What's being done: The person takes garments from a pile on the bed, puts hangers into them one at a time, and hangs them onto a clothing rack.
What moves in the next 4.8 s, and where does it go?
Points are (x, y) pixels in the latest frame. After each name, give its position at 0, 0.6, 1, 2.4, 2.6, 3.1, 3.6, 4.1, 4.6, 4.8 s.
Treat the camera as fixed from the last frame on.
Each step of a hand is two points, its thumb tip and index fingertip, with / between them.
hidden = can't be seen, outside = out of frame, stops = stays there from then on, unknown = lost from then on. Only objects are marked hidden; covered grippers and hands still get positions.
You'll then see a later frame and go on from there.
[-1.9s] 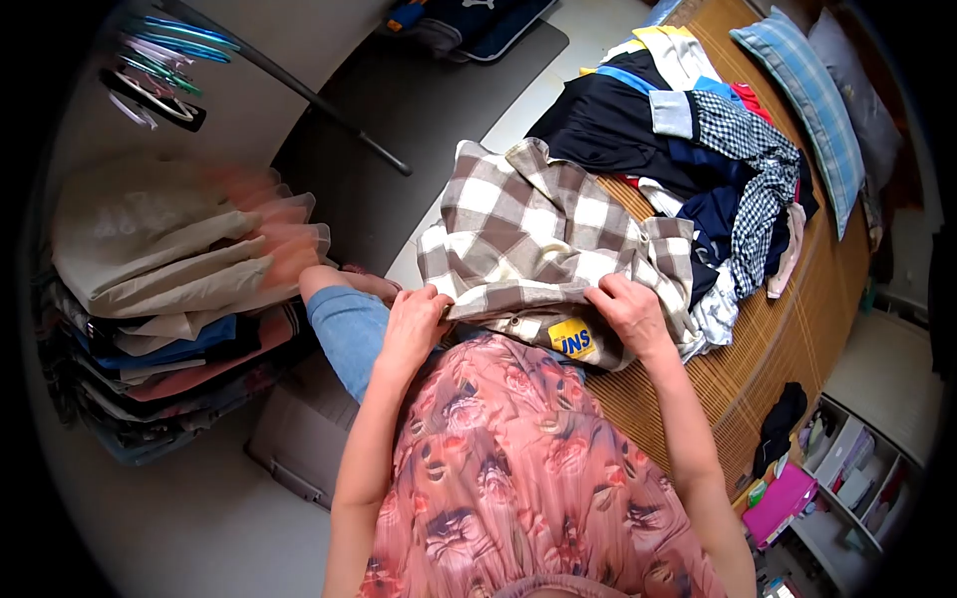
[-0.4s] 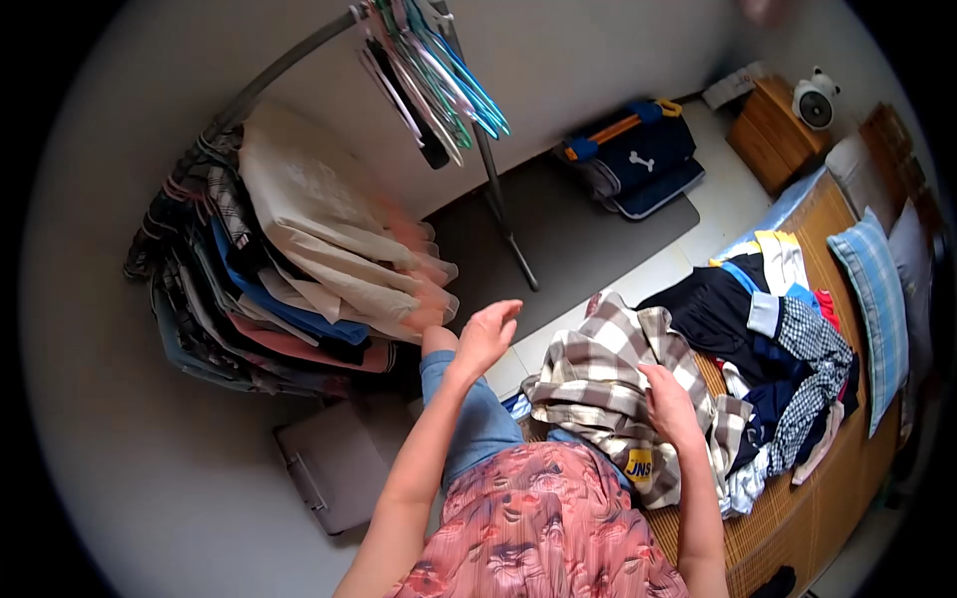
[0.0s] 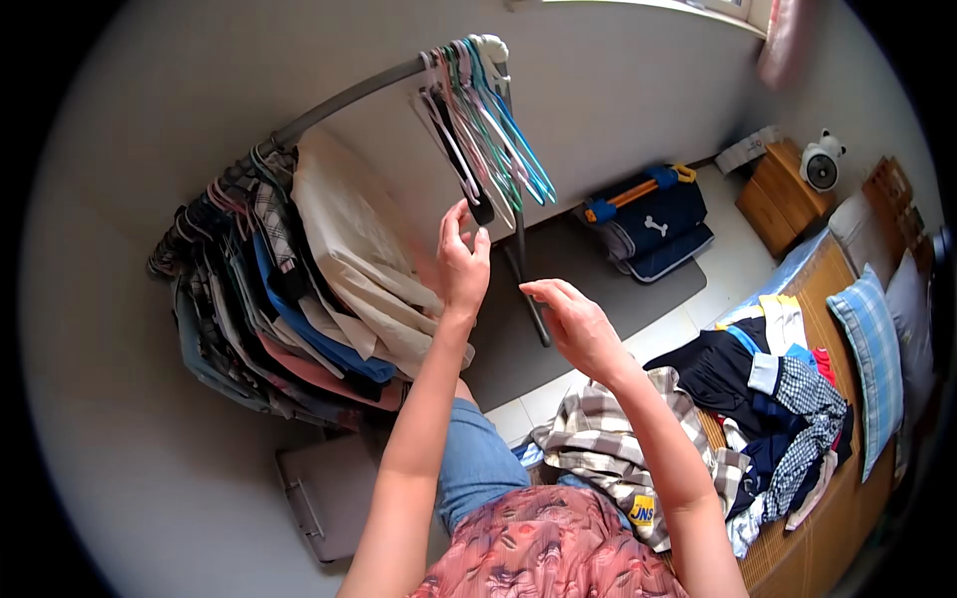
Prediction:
brown and white plaid shirt: (616, 441) (616, 441) (616, 441) (616, 441) (616, 441) (616, 441) (616, 441) (622, 462) (637, 425) (633, 429)
wide black hanger: (461, 161) (461, 161) (451, 143) (469, 146) (509, 211) (658, 348) (703, 446) (690, 474) (671, 477) (671, 475)
thin pale pink hanger: (446, 147) (428, 136) (417, 142) (423, 138) (444, 149) hidden hidden hidden hidden hidden
left hand: (482, 229)/(465, 201) (457, 178)/(446, 162) (438, 188)/(430, 173) (440, 183)/(436, 166) (457, 172)/(452, 157) (514, 250)/(515, 234) (657, 370)/(658, 354) (579, 427)/(577, 420) (647, 449)/(661, 437) (666, 494)/(681, 477)
right hand: (552, 308)/(529, 287) (486, 223)/(477, 192) (459, 219)/(481, 177) (482, 229)/(489, 200) (542, 332)/(544, 296) (658, 476)/(658, 443) (706, 492)/(718, 469) (702, 513)/(712, 503) (669, 498)/(679, 491) (677, 478)/(692, 458)

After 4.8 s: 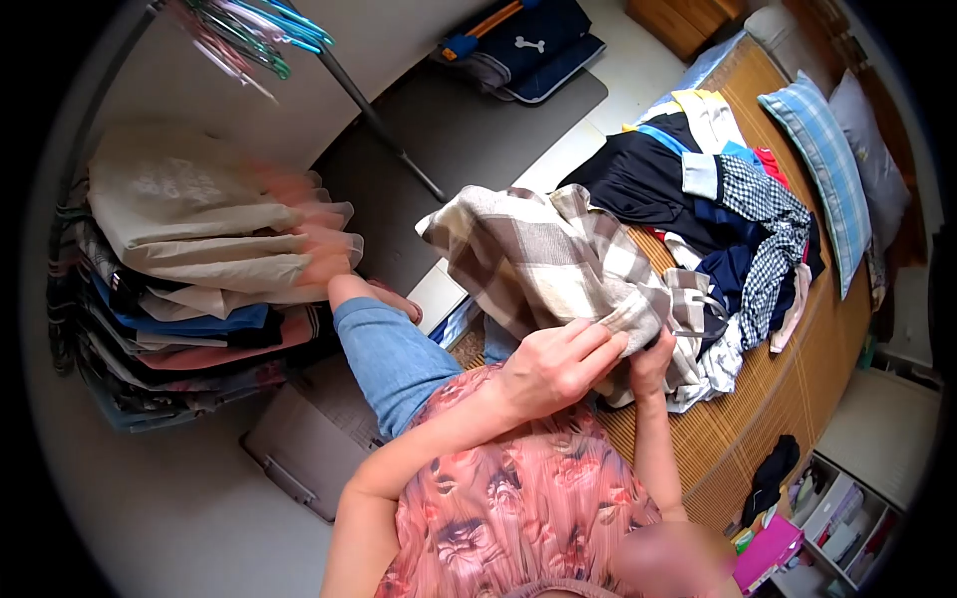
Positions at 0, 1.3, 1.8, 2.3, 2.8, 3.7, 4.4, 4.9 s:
brown and white plaid shirt: (556, 269) (590, 270) (604, 262) (558, 285) (482, 236) (364, 204) (384, 209) (396, 225)
wide black hanger: (609, 329) (606, 313) (588, 286) (500, 216) (365, 170) (246, 115) (308, 169) (327, 177)
left hand: (605, 361)/(619, 337) (562, 331)/(543, 269) (567, 316)/(559, 257) (479, 269)/(457, 233) (351, 248)/(322, 223) (228, 211)/(196, 192) (272, 243)/(243, 216) (301, 225)/(280, 183)
right hand: (620, 328)/(633, 298) (598, 338)/(620, 310) (594, 306)/(612, 265) (601, 328)/(631, 306) (568, 175)/(565, 181) (443, 115)/(439, 82) (505, 82)/(489, 68) (503, 79)/(487, 67)

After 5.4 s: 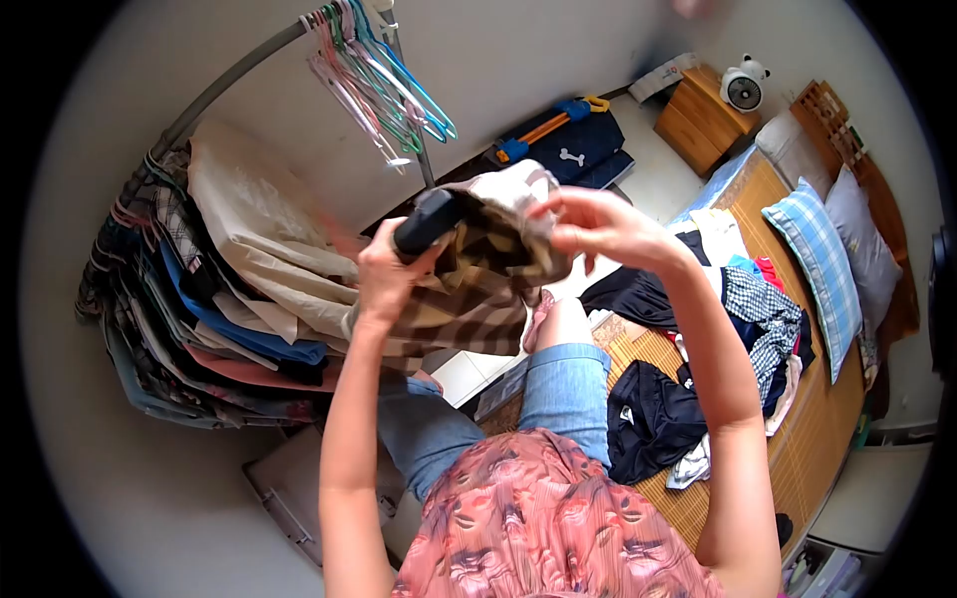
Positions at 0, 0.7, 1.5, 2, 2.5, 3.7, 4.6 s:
brown and white plaid shirt: (471, 277) (496, 245) (470, 292) (461, 252) (452, 261) (492, 285) (513, 284)
wide black hanger: (429, 220) (430, 241) (483, 237) (566, 172) (590, 187) (524, 232) (442, 246)
left hand: (434, 244)/(414, 227) (428, 262)/(408, 232) (429, 262)/(424, 254) (366, 227)/(373, 210) (374, 257)/(372, 249) (445, 288)/(434, 258) (439, 276)/(419, 253)
right hand: (551, 240)/(537, 218) (598, 182)/(592, 162) (511, 241)/(499, 214) (580, 185)/(570, 159) (607, 200)/(594, 173) (538, 240)/(529, 215) (586, 214)/(593, 213)

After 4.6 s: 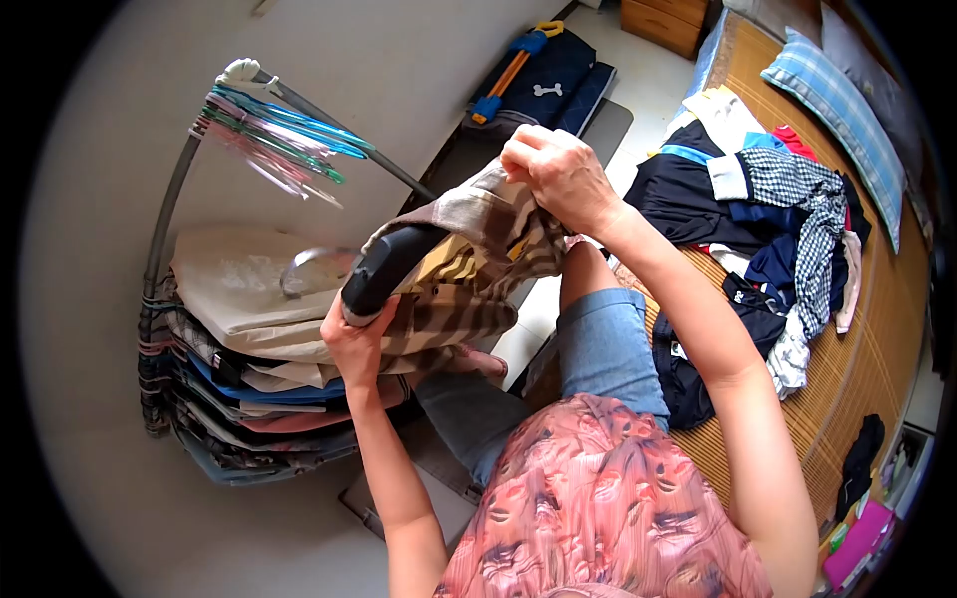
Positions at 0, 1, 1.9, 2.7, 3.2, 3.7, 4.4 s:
brown and white plaid shirt: (464, 277) (432, 249) (447, 196) (688, 273) (700, 268) (680, 265) (696, 260)
wide black hanger: (386, 266) (416, 160) (433, 16) (816, 224) (820, 225) (819, 221) (800, 183)
left hand: (394, 296)/(367, 283) (368, 309)/(358, 301) (480, 277)/(468, 280) (548, 304)/(548, 305) (544, 280)/(547, 290) (521, 285)/(529, 286) (541, 300)/(532, 282)
right hand: (515, 168)/(519, 165) (518, 193)/(505, 165) (582, 184)/(580, 139) (810, 306)/(808, 295) (810, 308)/(808, 298) (810, 307)/(809, 294) (803, 298)/(805, 276)

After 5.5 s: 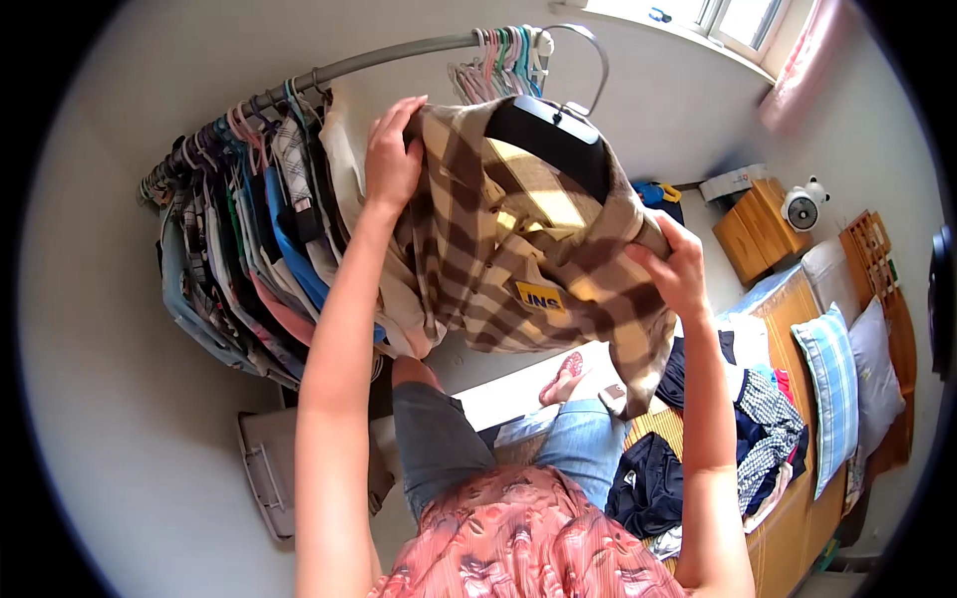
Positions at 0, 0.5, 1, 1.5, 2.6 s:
brown and white plaid shirt: (531, 254) (544, 235) (537, 280) (539, 299) (441, 195)
wide black hanger: (550, 138) (570, 152) (524, 214) (516, 234) (412, 107)
left hand: (414, 134)/(423, 98) (439, 141)/(437, 127) (494, 205)/(517, 175) (522, 219)/(529, 207) (432, 180)/(400, 143)
right hand: (626, 250)/(635, 217) (647, 240)/(650, 208) (578, 298)/(588, 271) (563, 305)/(573, 289) (465, 202)/(470, 173)

